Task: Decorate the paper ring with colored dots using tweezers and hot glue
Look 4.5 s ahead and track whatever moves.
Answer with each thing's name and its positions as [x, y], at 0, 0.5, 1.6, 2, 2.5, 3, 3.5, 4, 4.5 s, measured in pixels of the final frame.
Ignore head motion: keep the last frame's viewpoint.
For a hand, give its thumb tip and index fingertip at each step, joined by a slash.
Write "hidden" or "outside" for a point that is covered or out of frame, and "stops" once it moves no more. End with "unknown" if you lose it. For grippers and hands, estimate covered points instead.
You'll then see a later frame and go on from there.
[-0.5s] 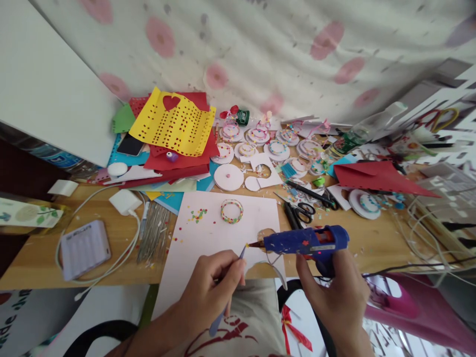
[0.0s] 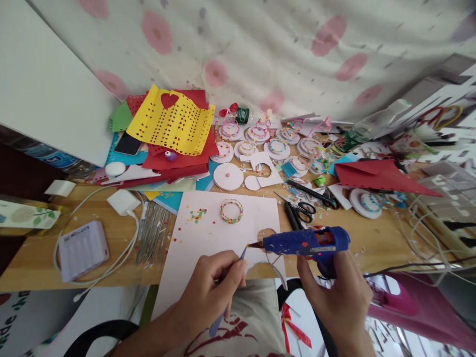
blue hot glue gun: [312, 244] [313, 243] [304, 236] [297, 229] [376, 236] [377, 242] [379, 248] stops
purple tweezers: [228, 289] [228, 287] [220, 278] [210, 262] [221, 261] [225, 258] [245, 262] [253, 261] [256, 236]
yellow paper dot: [248, 245] [247, 244] [240, 237] [230, 226] [237, 227] [233, 226] [248, 226] [250, 232] [241, 221]
left hand: [246, 260]/[238, 288] [247, 257]/[237, 285] [238, 250]/[230, 277] [229, 236]/[222, 260] [235, 238]/[230, 258] [235, 234]/[231, 255] [250, 239]/[245, 262] [254, 246]/[255, 270] [226, 223]/[229, 218]
right hand: [302, 250]/[310, 251] [302, 250]/[309, 246] [283, 253]/[303, 259] [276, 241]/[296, 247] [321, 248]/[345, 255] [359, 245]/[367, 258] [345, 254]/[337, 252] [257, 269]/[250, 284] [257, 236]/[255, 247]

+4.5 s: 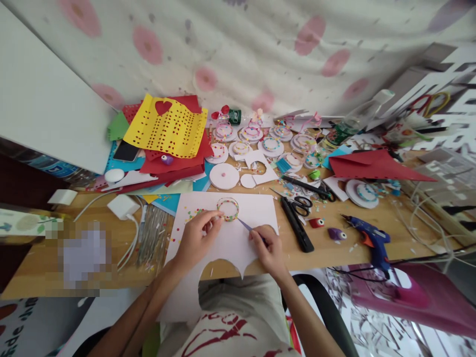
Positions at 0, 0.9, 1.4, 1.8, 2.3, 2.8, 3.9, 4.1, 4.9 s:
purple tweezers: [252, 231] [250, 233] [250, 233] [255, 232] [260, 230] [265, 229] [250, 236] stops
paper ring with colored dots: [228, 209] [227, 212] [227, 211] [229, 213] [228, 214] [228, 213] [230, 215] stops
right hand: [252, 231]/[252, 243] [249, 232]/[247, 244] [249, 232]/[248, 244] [256, 232]/[252, 243] [262, 231]/[257, 243] [267, 229]/[260, 239] [246, 234]/[246, 243] stops

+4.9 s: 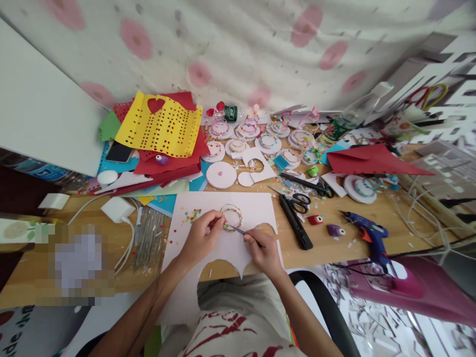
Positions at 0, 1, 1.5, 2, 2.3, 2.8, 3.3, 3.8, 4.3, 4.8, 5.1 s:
purple tweezers: [247, 235] [247, 235] [249, 235] [258, 231] [260, 229] [259, 228] [249, 240] [218, 236] [218, 237] [212, 227] [205, 228]
red paper dot: hidden hidden hidden hidden hidden hidden [207, 223] [207, 223] [206, 224] [201, 214] [191, 212]
left hand: [224, 219]/[226, 224] [222, 217]/[224, 223] [223, 217]/[225, 224] [223, 216]/[226, 219] [219, 214]/[225, 202] [224, 218]/[234, 208] [169, 215]/[172, 227] [159, 226]/[166, 226] [182, 222]/[189, 219] [163, 223]/[171, 222] [160, 226]/[169, 225]
right hand: [245, 235]/[243, 244] [245, 235]/[243, 242] [247, 235]/[246, 243] [259, 232]/[255, 244] [262, 232]/[257, 244] [262, 233]/[256, 244] [246, 242]/[245, 236] [217, 234]/[217, 240] [218, 235]/[217, 239] [210, 226]/[211, 230] [202, 227]/[201, 228]

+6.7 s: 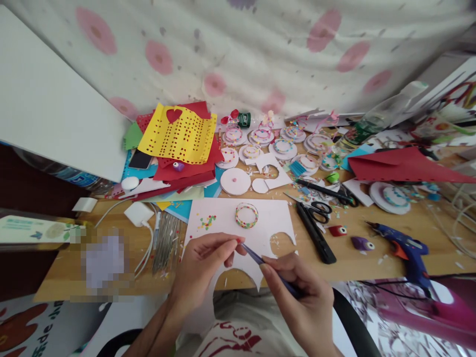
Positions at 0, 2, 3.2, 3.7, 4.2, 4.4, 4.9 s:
blue hot glue gun: [406, 245] hidden [339, 247] [339, 247] [340, 248] [346, 250] [375, 225]
purple tweezers: [268, 268] [228, 289] [246, 311] [246, 310] [247, 309] [247, 309] [241, 291]
red paper dot: [240, 242] [237, 238] [263, 258] [264, 258] [264, 257] [264, 258] [256, 244]
left hand: [237, 241]/[242, 239] [237, 254]/[229, 285] [259, 276]/[239, 304] [259, 274]/[238, 302] [259, 274]/[239, 302] [260, 274]/[238, 300] [256, 257]/[247, 287]

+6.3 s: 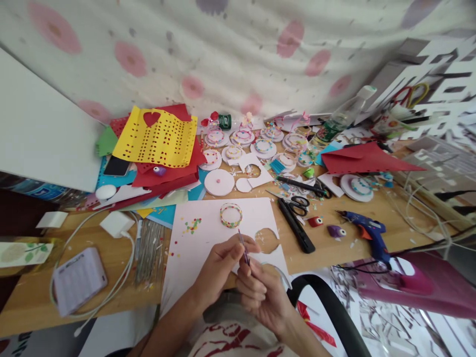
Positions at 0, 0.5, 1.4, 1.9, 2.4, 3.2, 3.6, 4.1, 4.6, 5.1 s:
purple tweezers: [245, 252] [256, 236] [256, 241] [256, 241] [255, 241] [258, 237] [264, 231] [229, 255] [202, 244] [210, 240]
left hand: [243, 243]/[257, 257] [230, 230]/[231, 220] [233, 227]/[233, 231] [233, 227]/[233, 232] [233, 227]/[234, 232] [231, 225]/[233, 229] [223, 224]/[225, 213] [177, 251]/[174, 272] [181, 259]/[175, 282] [170, 257]/[178, 268]
right hand: [252, 261]/[248, 274] [258, 241]/[254, 244] [255, 241]/[250, 245] [255, 242]/[251, 245] [255, 241]/[250, 246] [259, 240]/[253, 243] [267, 236]/[259, 237] [227, 255]/[228, 259] [201, 241]/[208, 254] [208, 239]/[214, 249]

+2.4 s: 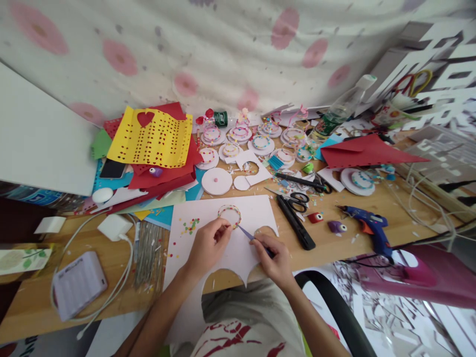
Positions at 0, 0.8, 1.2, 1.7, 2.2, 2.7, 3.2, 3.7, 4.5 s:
purple tweezers: [254, 240] [257, 236] [263, 229] [227, 255] [201, 245] [209, 241] [203, 243] [200, 254] [221, 271]
green paper dot: hidden hidden hidden hidden hidden hidden [189, 230] [184, 239] [194, 251]
left hand: [230, 227]/[232, 232] [229, 225]/[231, 229] [221, 224]/[223, 212] [175, 252]/[173, 274] [180, 261]/[174, 284] [168, 259]/[177, 269] [170, 259]/[172, 281] [173, 256]/[180, 272] [188, 250]/[194, 255]
right hand: [254, 240]/[249, 245] [257, 239]/[252, 242] [266, 235]/[258, 236] [225, 255]/[227, 260] [199, 242]/[207, 254] [206, 239]/[213, 250] [200, 242]/[208, 254] [199, 251]/[205, 265] [217, 271]/[216, 281]

